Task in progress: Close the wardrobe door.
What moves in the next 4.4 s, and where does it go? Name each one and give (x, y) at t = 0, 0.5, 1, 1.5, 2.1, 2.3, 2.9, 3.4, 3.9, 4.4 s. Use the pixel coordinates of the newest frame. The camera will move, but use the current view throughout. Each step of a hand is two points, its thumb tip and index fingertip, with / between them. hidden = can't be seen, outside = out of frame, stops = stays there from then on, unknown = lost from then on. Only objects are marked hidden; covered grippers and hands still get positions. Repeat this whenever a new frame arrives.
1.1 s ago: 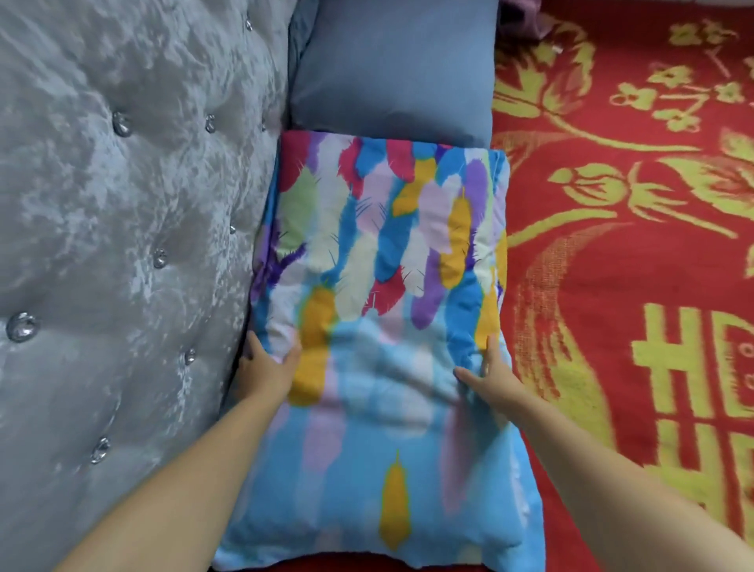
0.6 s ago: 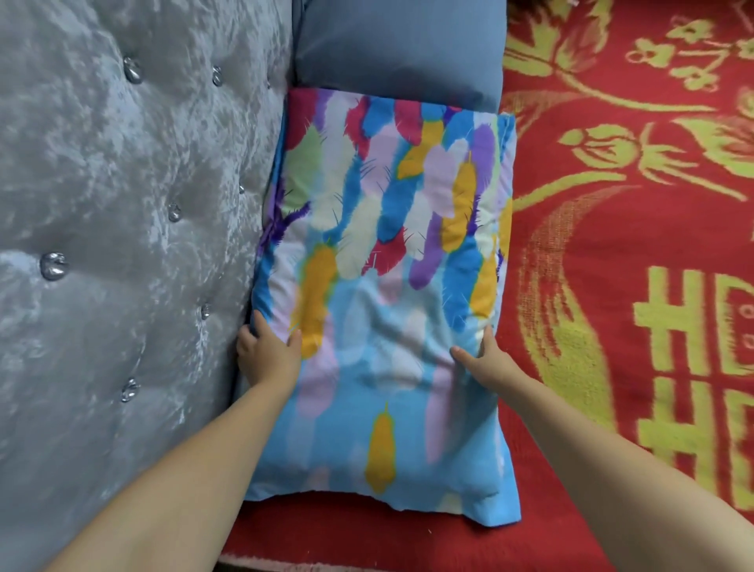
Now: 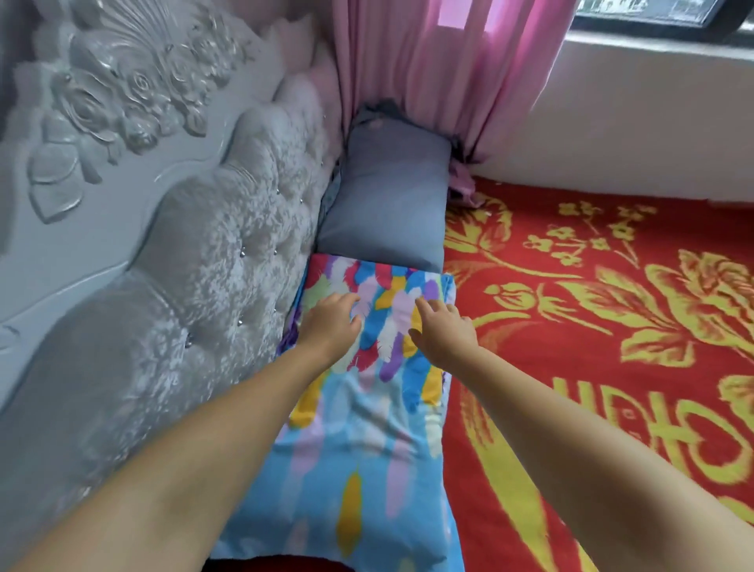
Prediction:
left hand: (356, 314)/(356, 296) (414, 422)/(391, 386) outside unknown
right hand: (410, 326)/(418, 299) (503, 385)/(494, 343) outside unknown

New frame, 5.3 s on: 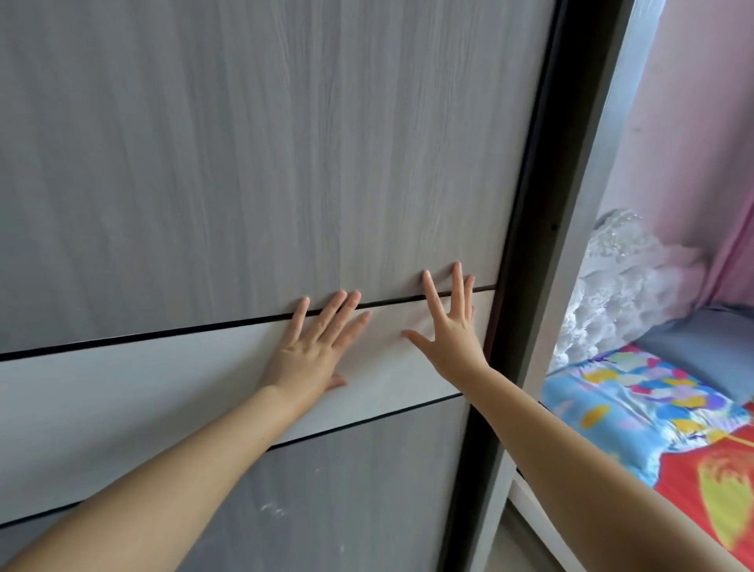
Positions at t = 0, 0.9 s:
gray sliding wardrobe door with white stripe: (242, 372) (301, 354)
left hand: (332, 388)/(357, 306) (392, 361)/(416, 293)
right hand: (404, 330)/(428, 271) (455, 324)/(470, 267)

